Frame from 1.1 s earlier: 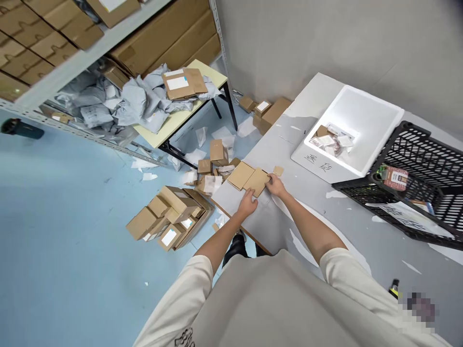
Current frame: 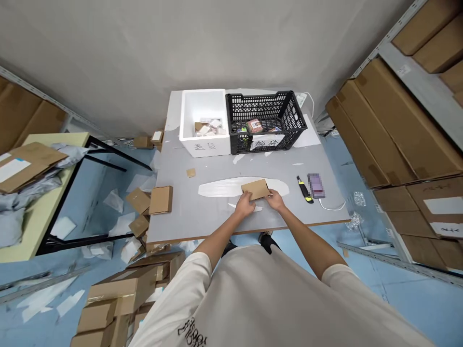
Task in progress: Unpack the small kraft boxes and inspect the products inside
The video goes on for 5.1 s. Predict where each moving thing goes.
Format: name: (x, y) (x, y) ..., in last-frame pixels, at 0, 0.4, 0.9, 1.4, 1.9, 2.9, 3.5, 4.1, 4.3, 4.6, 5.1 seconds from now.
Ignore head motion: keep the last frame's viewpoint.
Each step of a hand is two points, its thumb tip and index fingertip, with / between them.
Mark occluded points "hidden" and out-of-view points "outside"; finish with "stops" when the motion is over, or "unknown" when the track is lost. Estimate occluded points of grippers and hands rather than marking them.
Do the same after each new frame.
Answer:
small kraft box with hinged lid: (255, 189) (278, 189) (281, 185) (274, 180) (265, 186) (280, 183) (281, 189) (281, 189) (281, 189) (282, 182) (282, 186)
left hand: (254, 204)/(253, 194) (276, 201)/(274, 190) (277, 196)/(273, 187) (276, 184)/(267, 177) (256, 194)/(255, 188) (270, 184)/(264, 179) (269, 188)/(268, 185) (270, 196)/(268, 191) (271, 194)/(267, 186) (273, 185)/(265, 178) (271, 191)/(269, 186)
right hand: (266, 196)/(265, 192) (289, 195)/(287, 191) (293, 189)/(291, 183) (281, 187)/(277, 181) (276, 193)/(273, 188) (289, 182)/(288, 180) (291, 187)/(288, 184) (292, 194)/(288, 190) (291, 192)/(288, 189) (293, 182)/(293, 179) (293, 191)/(290, 184)

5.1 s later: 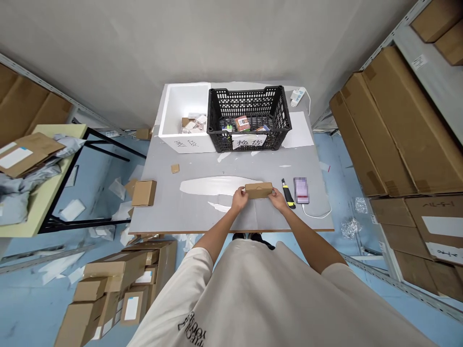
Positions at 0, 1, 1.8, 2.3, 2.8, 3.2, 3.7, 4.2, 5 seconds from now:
small kraft box with hinged lid: (258, 190) (236, 191) (229, 193) (248, 193) (264, 194) (266, 190) (259, 187) (247, 190) (248, 194)
left hand: (246, 194)/(245, 189) (230, 197)/(232, 189) (220, 197)/(223, 189) (237, 198)/(238, 187) (257, 199)/(262, 193) (268, 195)/(274, 185) (253, 192)/(256, 180) unknown
right hand: (269, 196)/(270, 188) (243, 195)/(239, 187) (239, 198)/(237, 187) (257, 198)/(256, 190) (271, 200)/(269, 187) (273, 196)/(273, 186) (266, 194)/(264, 183) (258, 195)/(254, 187) (257, 201)/(253, 194)

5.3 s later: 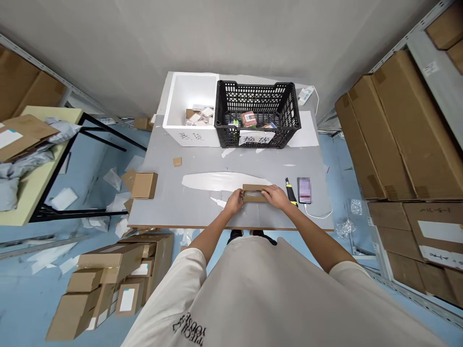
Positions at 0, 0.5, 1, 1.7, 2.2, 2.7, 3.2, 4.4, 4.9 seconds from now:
small kraft box with hinged lid: (255, 194) (257, 188) (254, 184) stops
folded white padding: hidden (256, 195) (256, 195) (253, 197) (252, 198) (253, 198) (279, 189) stops
left hand: (243, 201)/(244, 193) (245, 201)/(250, 195) (250, 205)/(252, 187) (247, 204)/(251, 188) (248, 204)/(251, 187) (247, 204)/(251, 188) (248, 204)/(252, 187) (247, 204)/(247, 187) (247, 204)/(247, 188)
right hand: (264, 192)/(261, 190) (267, 178)/(273, 168) (263, 186)/(260, 181) (259, 197)/(252, 195) (259, 198)/(255, 198) (262, 199)/(256, 199) (285, 190)/(284, 187) (253, 196)/(254, 191) (265, 194)/(268, 188)

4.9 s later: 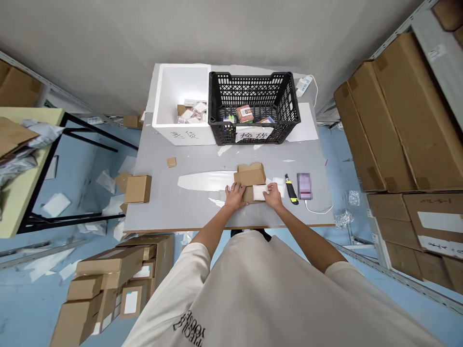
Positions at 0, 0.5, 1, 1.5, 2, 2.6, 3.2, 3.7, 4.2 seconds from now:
small kraft box with hinged lid: (251, 181) (252, 183) (252, 182) (251, 181) (222, 175) (192, 169) stops
white tissue wrapping: (260, 193) (288, 190) stops
left hand: (247, 204)/(246, 187) (249, 204)/(247, 187) (248, 203)/(249, 191) (243, 202)/(244, 203) (213, 198)/(217, 198) (186, 194)/(190, 193) (226, 190)/(230, 185) (274, 194)/(277, 188) (289, 196)/(291, 186)
right hand: (265, 193)/(268, 186) (295, 190)/(294, 187) (297, 190)/(296, 185) (267, 201)/(262, 197) (238, 192)/(236, 194) (212, 185)/(206, 185) (253, 187)/(247, 185) (295, 194)/(290, 190) (300, 196)/(295, 193)

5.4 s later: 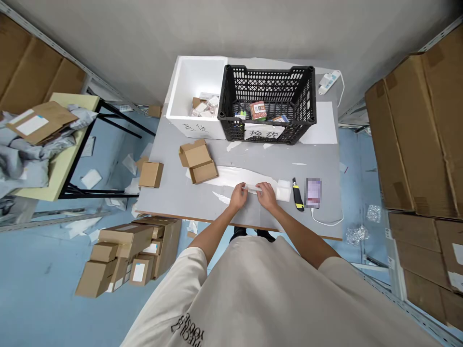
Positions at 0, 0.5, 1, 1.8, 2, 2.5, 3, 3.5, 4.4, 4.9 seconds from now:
left hand: (246, 189)/(246, 184) (240, 193)/(243, 184) (240, 193)/(241, 184) (244, 198)/(249, 186) (245, 198)/(250, 187) (247, 197)/(250, 188) (254, 196)/(253, 187) (253, 195)/(253, 189) (236, 191)/(236, 191) (244, 195)/(251, 191)
right hand: (259, 192)/(255, 188) (254, 195)/(251, 191) (254, 193)/(253, 194) (251, 194)/(255, 182) (250, 197)/(254, 183) (267, 194)/(266, 188) (264, 199)/(263, 189) (261, 201)/(257, 193) (260, 202)/(256, 193) (258, 195)/(255, 193)

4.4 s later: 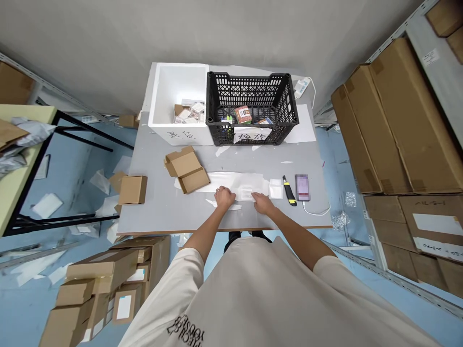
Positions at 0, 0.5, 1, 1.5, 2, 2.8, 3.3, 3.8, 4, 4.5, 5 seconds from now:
small clear product case with white label: hidden hidden hidden (246, 193) (246, 193) (255, 190) (262, 190) (265, 191) (268, 192) (264, 191) (261, 186)
left hand: (231, 195)/(231, 195) (241, 198)/(247, 193) (241, 193)/(241, 191) (242, 193)/(240, 197) (237, 207)/(240, 188) (246, 192)/(248, 186) (252, 193)/(252, 186) (255, 191)/(256, 189) (262, 191)/(260, 188) (256, 192)/(253, 186) (250, 186)/(246, 184)
right hand: (256, 203)/(251, 194) (254, 196)/(250, 194) (254, 193)/(253, 191) (253, 189)/(253, 190) (248, 202)/(249, 187) (257, 199)/(259, 182) (265, 200)/(265, 180) (265, 200)/(266, 179) (264, 198)/(264, 177) (260, 200)/(263, 174) (264, 196)/(265, 177)

